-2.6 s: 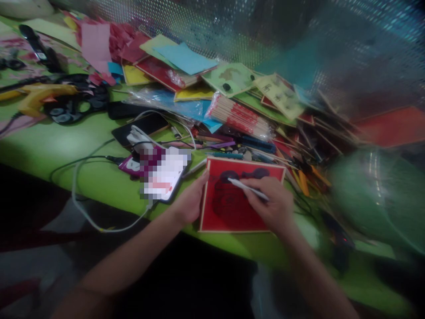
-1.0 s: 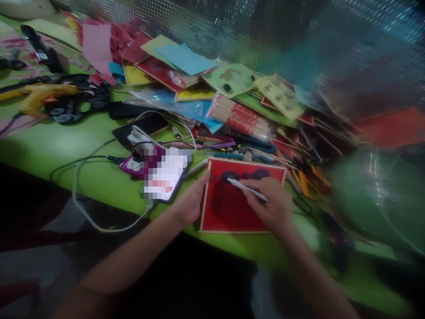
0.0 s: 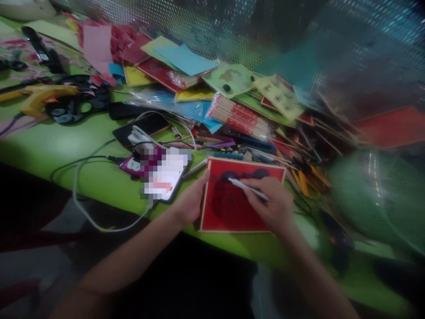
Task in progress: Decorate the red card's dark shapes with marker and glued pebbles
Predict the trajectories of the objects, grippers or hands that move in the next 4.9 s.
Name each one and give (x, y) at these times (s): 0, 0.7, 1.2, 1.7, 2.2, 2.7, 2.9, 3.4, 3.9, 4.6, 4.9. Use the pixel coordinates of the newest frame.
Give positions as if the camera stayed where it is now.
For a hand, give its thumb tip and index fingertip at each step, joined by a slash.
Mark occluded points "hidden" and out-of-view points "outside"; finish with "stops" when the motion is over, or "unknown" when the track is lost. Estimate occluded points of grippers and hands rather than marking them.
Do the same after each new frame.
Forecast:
red card with wooden border: (242, 196) (240, 195) (241, 196) (241, 196) (240, 196) (239, 195) (239, 194) (239, 193) (243, 195) (251, 208) (250, 210)
white marker pen: (249, 189) (250, 190) (248, 189) (246, 189) (250, 187) (261, 183) (271, 180) (285, 172) (303, 207) (245, 220) (238, 224)
left hand: (213, 169)/(230, 171) (213, 168)/(232, 171) (215, 169)/(231, 171) (216, 169)/(233, 172) (214, 169)/(232, 171) (212, 168)/(230, 169) (213, 165)/(233, 172) (213, 167)/(232, 174) (218, 170)/(235, 171) (225, 180)/(244, 187) (223, 180)/(244, 187)
right hand: (247, 187)/(239, 183) (248, 188)/(241, 185) (246, 189)/(239, 183) (244, 188)/(238, 183) (248, 186)/(240, 182) (259, 183)/(254, 178) (268, 180)/(264, 172) (283, 173)/(278, 165) (299, 215)/(304, 197) (245, 228)/(244, 211) (238, 230)/(236, 214)

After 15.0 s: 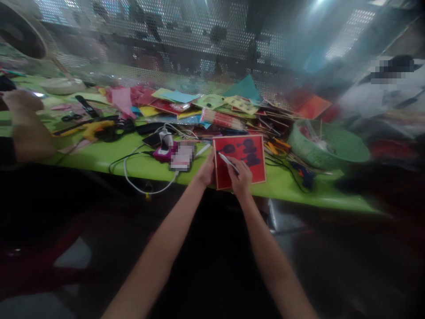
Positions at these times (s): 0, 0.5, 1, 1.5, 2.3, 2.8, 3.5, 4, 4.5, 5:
white marker pen: (228, 162) (229, 162) (230, 162) (230, 161) (230, 161) (238, 164) (233, 165) stops
right hand: (228, 164)/(225, 158) (228, 164)/(224, 157) (230, 164)/(227, 158) (230, 164)/(226, 157) (230, 164)/(227, 157) (238, 165)/(235, 160) (233, 167)/(230, 161) stops

